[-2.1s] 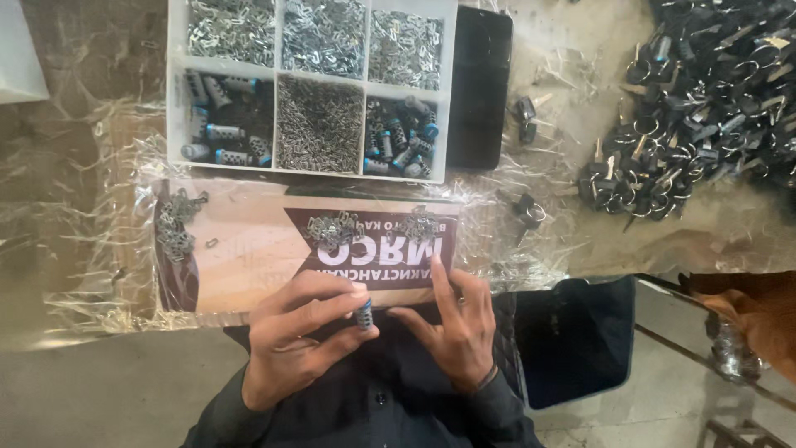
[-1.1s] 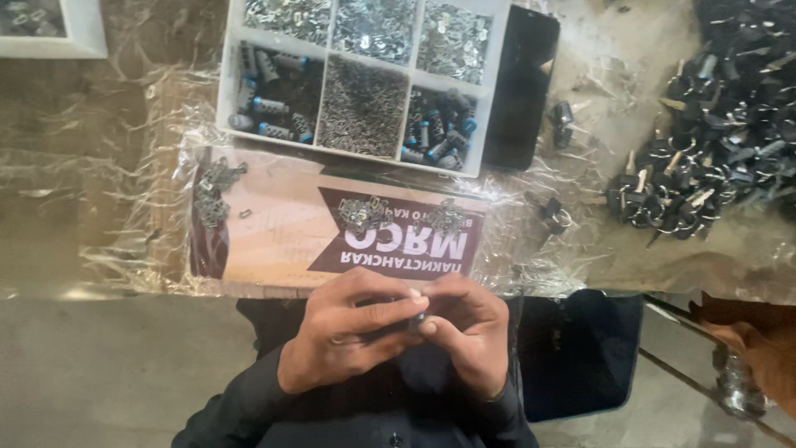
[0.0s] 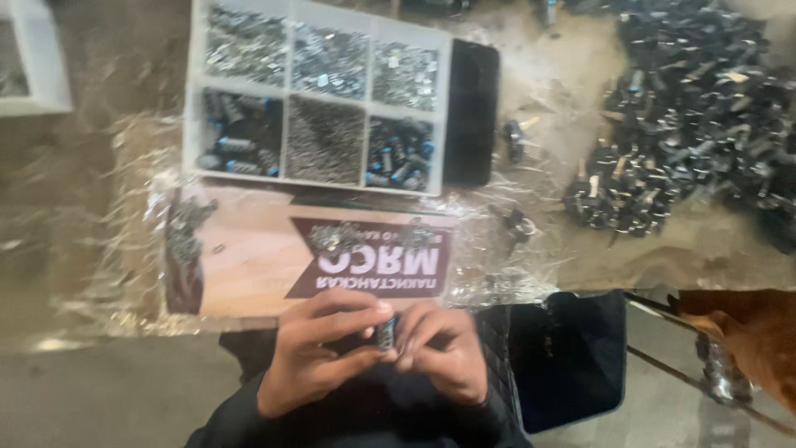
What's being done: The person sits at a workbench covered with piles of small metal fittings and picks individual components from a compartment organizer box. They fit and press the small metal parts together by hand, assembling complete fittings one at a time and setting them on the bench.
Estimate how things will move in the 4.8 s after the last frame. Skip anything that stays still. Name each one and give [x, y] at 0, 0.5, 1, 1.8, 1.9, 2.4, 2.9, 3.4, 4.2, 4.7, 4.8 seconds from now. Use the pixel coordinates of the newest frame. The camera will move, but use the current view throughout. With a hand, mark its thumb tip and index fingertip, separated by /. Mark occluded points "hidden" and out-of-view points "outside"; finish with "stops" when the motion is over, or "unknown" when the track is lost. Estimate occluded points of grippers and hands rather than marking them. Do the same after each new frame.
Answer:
grey lock cylinder with blue end: [387, 333] [381, 334] [371, 335] [336, 334] [343, 333] [365, 337] [369, 341] [378, 339] [359, 331] [373, 334] [372, 336]
left hand: [385, 357]/[385, 312] [379, 349]/[375, 311] [363, 351]/[356, 319] [345, 350]/[329, 313] [350, 352]/[338, 313] [368, 356]/[360, 320] [375, 358]/[365, 316] [377, 353]/[373, 317] [369, 348]/[359, 312] [380, 350]/[374, 311] [379, 352]/[372, 313]
right hand: [405, 351]/[409, 342] [392, 336]/[398, 330] [383, 330]/[388, 308] [370, 331]/[362, 317] [374, 345]/[374, 333] [391, 346]/[402, 341] [386, 345]/[393, 338] [389, 348]/[393, 337] [375, 298]/[395, 257] [376, 317]/[399, 261] [372, 314]/[397, 255]

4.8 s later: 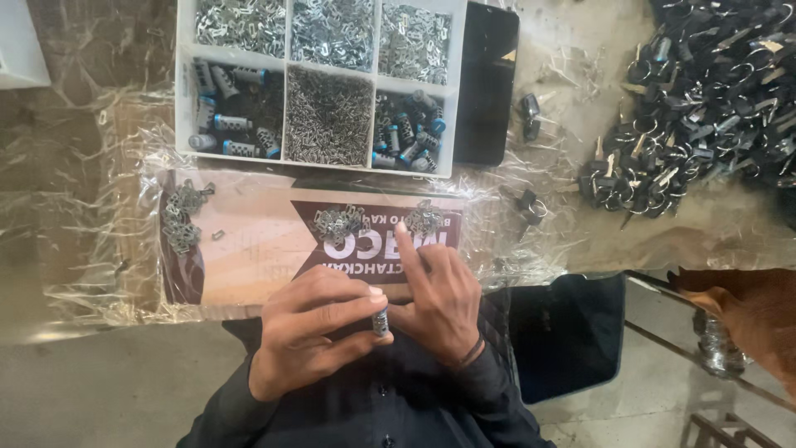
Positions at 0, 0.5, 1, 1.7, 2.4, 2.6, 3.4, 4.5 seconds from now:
grey lock cylinder with blue end: [379, 321] [387, 320] [381, 323] [392, 317] [378, 306] [380, 305] [325, 234] [331, 240]
left hand: [386, 336]/[380, 298] [387, 336]/[383, 301] [387, 343]/[379, 301] [389, 330]/[386, 296] [387, 323]/[376, 287] [387, 322]/[376, 287] [340, 255]/[314, 216] [344, 249]/[310, 220]
right hand: [377, 296]/[403, 236] [405, 321]/[408, 309] [425, 308]/[428, 294] [403, 325]/[406, 314] [407, 285]/[414, 271] [405, 279]/[414, 267] [344, 134]/[349, 113] [361, 242]/[358, 235]

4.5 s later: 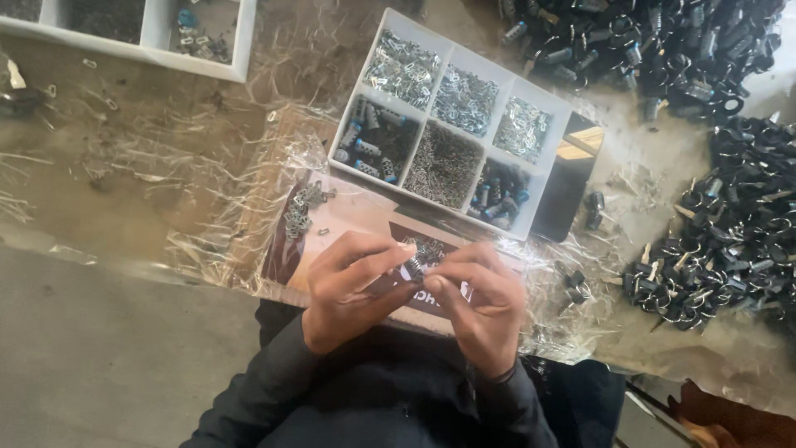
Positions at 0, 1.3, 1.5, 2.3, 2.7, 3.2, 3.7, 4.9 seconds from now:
grey lock cylinder with blue end: [413, 269] [415, 305] [426, 335] [447, 352] [445, 350] [437, 340] [436, 335] [450, 342]
left hand: [416, 280]/[406, 247] [416, 317]/[414, 283] [430, 346]/[430, 314] [443, 369]/[448, 330] [444, 363]/[453, 331] [437, 356]/[440, 323] [435, 350]/[438, 316] [447, 362]/[450, 323]
right hand: [434, 278]/[434, 271] [431, 333]/[466, 294] [435, 354]/[441, 337] [450, 355]/[468, 354] [455, 361]/[462, 347] [449, 317]/[471, 299] [422, 328]/[456, 291] [451, 351]/[469, 348]

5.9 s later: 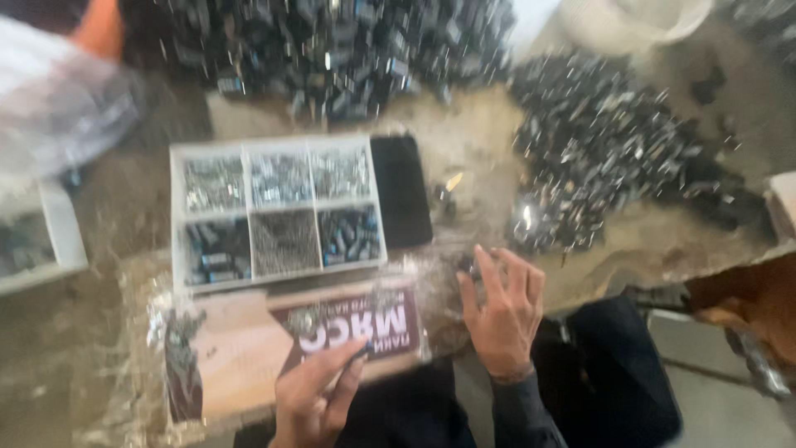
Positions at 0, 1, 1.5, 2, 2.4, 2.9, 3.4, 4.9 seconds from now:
grey lock cylinder with blue end: [366, 352] [350, 310] [357, 320] hidden hidden hidden hidden hidden
black-headed keys on ring: [473, 266] [378, 305] [378, 323] hidden hidden hidden hidden hidden
left hand: [355, 360]/[358, 338] [348, 306]/[348, 285] [351, 319]/[349, 306] [315, 371]/[319, 332] outside outside [751, 439]/outside unknown
right hand: [458, 284]/[470, 259] [381, 309]/[381, 296] [372, 323]/[370, 309] [429, 142]/[411, 132] [427, 200]/[423, 161] [490, 221]/[483, 204] [474, 248]/[476, 243] [466, 257]/[472, 248]

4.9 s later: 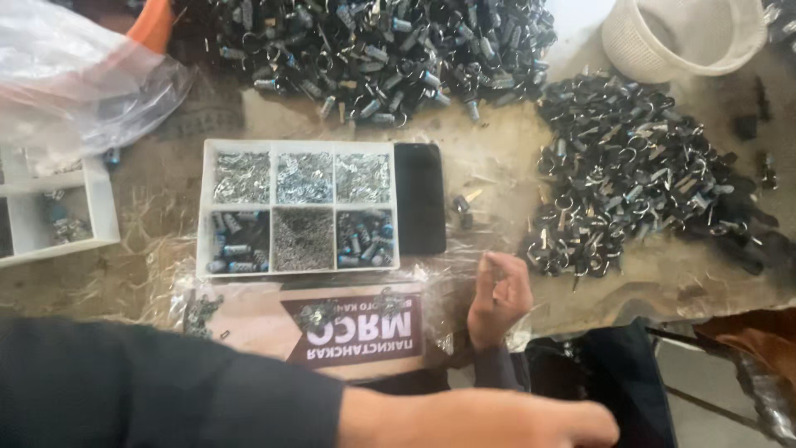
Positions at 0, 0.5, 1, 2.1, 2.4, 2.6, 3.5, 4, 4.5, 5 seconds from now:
black-headed keys on ring: [463, 210] [463, 210] [469, 254] [470, 267] stops
grey lock cylinder with blue end: hidden hidden hidden [259, 228] [297, 260] [323, 261] [296, 227] [314, 229] [300, 228] [307, 227]
right hand: [480, 268]/[487, 260] [472, 213]/[488, 205] [475, 258]/[474, 243] [333, 282]/[342, 252] [309, 267]/[308, 249] [335, 259]/[335, 255] [325, 223]/[325, 219] [329, 232]/[326, 224] [326, 224]/[324, 214] [326, 233]/[324, 227]

